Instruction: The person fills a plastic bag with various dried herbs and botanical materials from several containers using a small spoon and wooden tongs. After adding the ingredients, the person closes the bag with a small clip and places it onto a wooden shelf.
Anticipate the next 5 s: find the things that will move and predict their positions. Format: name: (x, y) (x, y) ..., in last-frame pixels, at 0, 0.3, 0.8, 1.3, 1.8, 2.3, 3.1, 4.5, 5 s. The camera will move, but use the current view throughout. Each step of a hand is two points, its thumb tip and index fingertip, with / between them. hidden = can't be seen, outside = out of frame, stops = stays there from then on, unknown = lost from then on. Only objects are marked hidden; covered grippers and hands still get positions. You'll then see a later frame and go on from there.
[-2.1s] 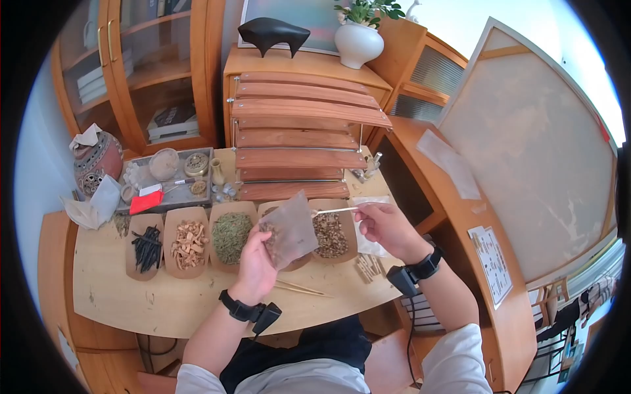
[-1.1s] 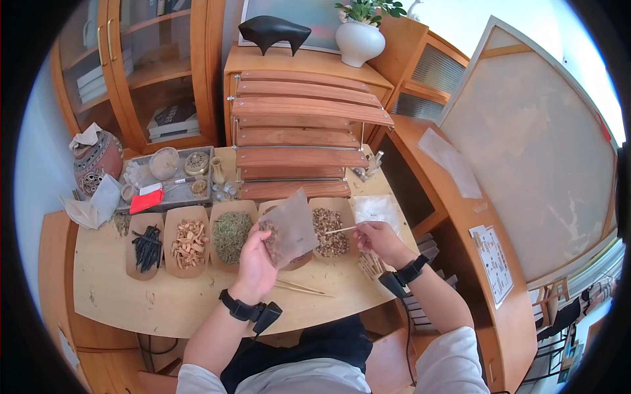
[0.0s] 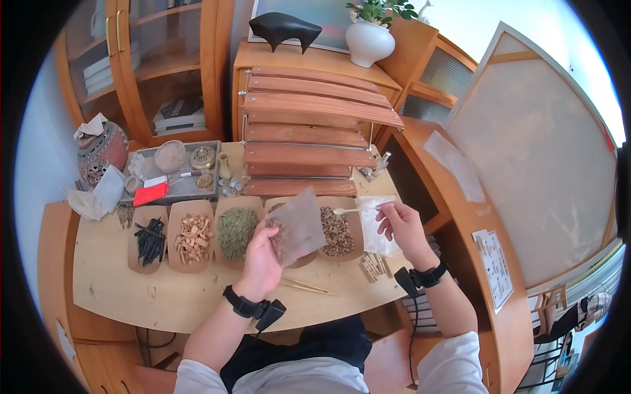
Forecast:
small long-handled spoon: (356, 210) (351, 229) (349, 228) (350, 207) (362, 214) (347, 233) (345, 210) (362, 216) (348, 231)
right hand: (386, 207)/(377, 212) (376, 222)/(370, 228) (368, 225)/(364, 232) (377, 205)/(371, 213) (389, 210)/(381, 216) (367, 227)/(362, 236) (372, 206)/(367, 217) (382, 214)/(376, 217) (367, 226)/(362, 234)

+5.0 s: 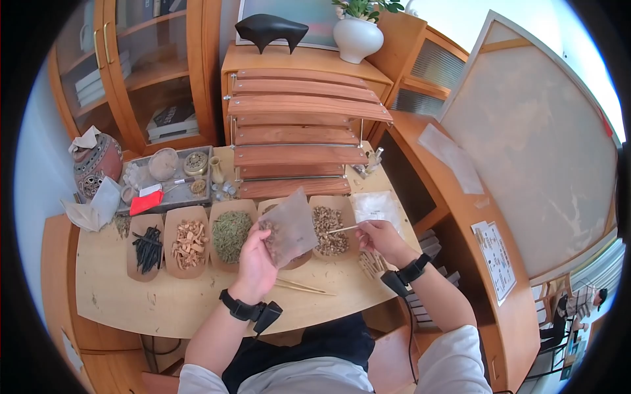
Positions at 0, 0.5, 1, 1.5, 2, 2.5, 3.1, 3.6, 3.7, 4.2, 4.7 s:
small long-handled spoon: (342, 230) (348, 217) (338, 209) (347, 231) (343, 230) (339, 208) (336, 224) (351, 212) (346, 219) (340, 226) (339, 209)
right hand: (362, 224)/(357, 232) (371, 214)/(365, 220) (371, 203)/(361, 211) (365, 225)/(360, 233) (364, 224)/(359, 231) (367, 201)/(360, 212) (360, 216)/(354, 222) (370, 207)/(365, 211) (367, 213)/(362, 218) (360, 223)/(353, 229) (367, 203)/(361, 212)

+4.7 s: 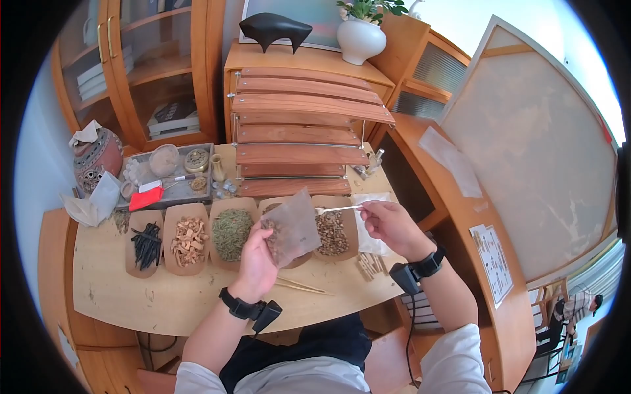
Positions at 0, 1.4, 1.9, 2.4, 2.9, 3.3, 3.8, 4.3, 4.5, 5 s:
small long-handled spoon: (340, 209) (351, 210) (348, 201) (341, 225) (343, 221) (335, 212) (334, 234) (355, 235) (349, 236) (346, 232)
right hand: (369, 204)/(362, 212) (373, 208)/(367, 214) (374, 198)/(366, 204) (359, 218)/(355, 227) (364, 219)/(359, 225) (362, 206)/(357, 219) (356, 230)/(352, 235) (381, 227)/(376, 233) (368, 231)/(362, 239) (368, 227)/(362, 234)

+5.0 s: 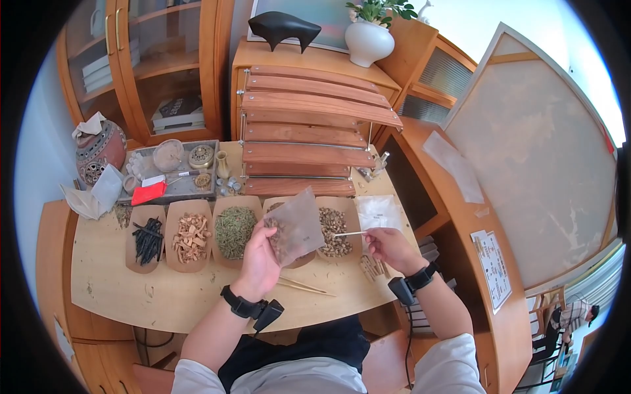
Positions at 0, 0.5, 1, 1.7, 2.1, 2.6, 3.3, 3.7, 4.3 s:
small long-handled spoon: (349, 233) (342, 210) (350, 226) (351, 223) (341, 213) (340, 238) (349, 234) (351, 226) (348, 206)
right hand: (371, 229)/(366, 236) (369, 206)/(362, 216) (373, 221)/(367, 227) (372, 220)/(367, 227) (368, 207)/(361, 218) (361, 236)/(358, 236) (369, 230)/(363, 239) (374, 224)/(368, 230) (382, 203)/(370, 209)

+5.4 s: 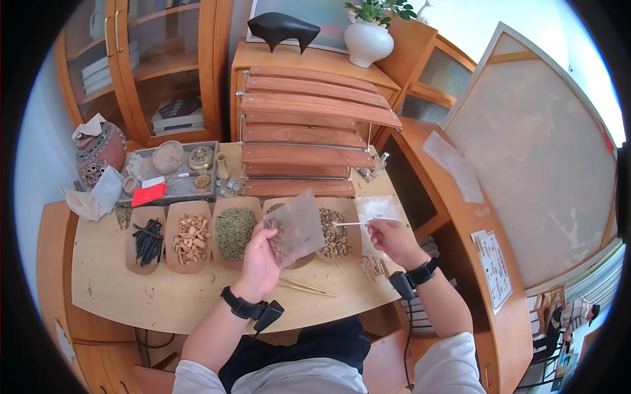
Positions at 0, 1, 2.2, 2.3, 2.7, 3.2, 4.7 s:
small long-handled spoon: (351, 224) (346, 226) (349, 218) (351, 212) (347, 206) (346, 225) (346, 228)
right hand: (373, 221)/(368, 228) (367, 221)/(363, 225) (374, 216)/(367, 222) (376, 209)/(371, 216) (380, 203)/(369, 210) (365, 221)/(360, 225) (372, 225)/(364, 230)

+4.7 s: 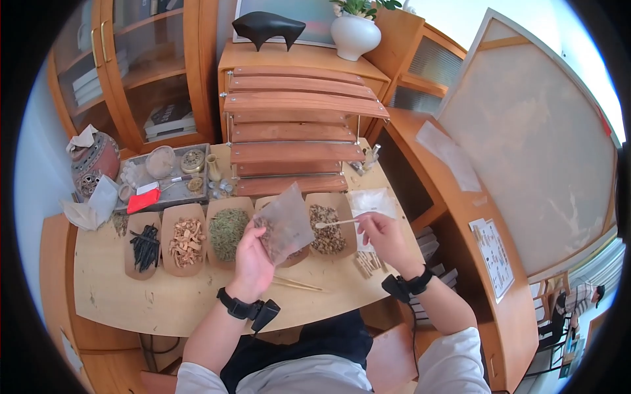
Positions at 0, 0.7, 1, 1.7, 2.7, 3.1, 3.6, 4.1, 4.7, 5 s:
small long-handled spoon: (338, 223) (347, 239) (342, 236) (359, 230) (352, 219) (337, 215) (346, 225) (342, 228) (332, 214) (353, 214)
right hand: (364, 219)/(357, 224) (373, 235)/(366, 237) (364, 236)/(360, 236) (382, 226)/(375, 230) (376, 218)/(369, 224) (372, 211)/(361, 219) (366, 223)/(359, 228) (362, 225)/(357, 233) (363, 211)/(355, 221) (379, 212)/(370, 216)

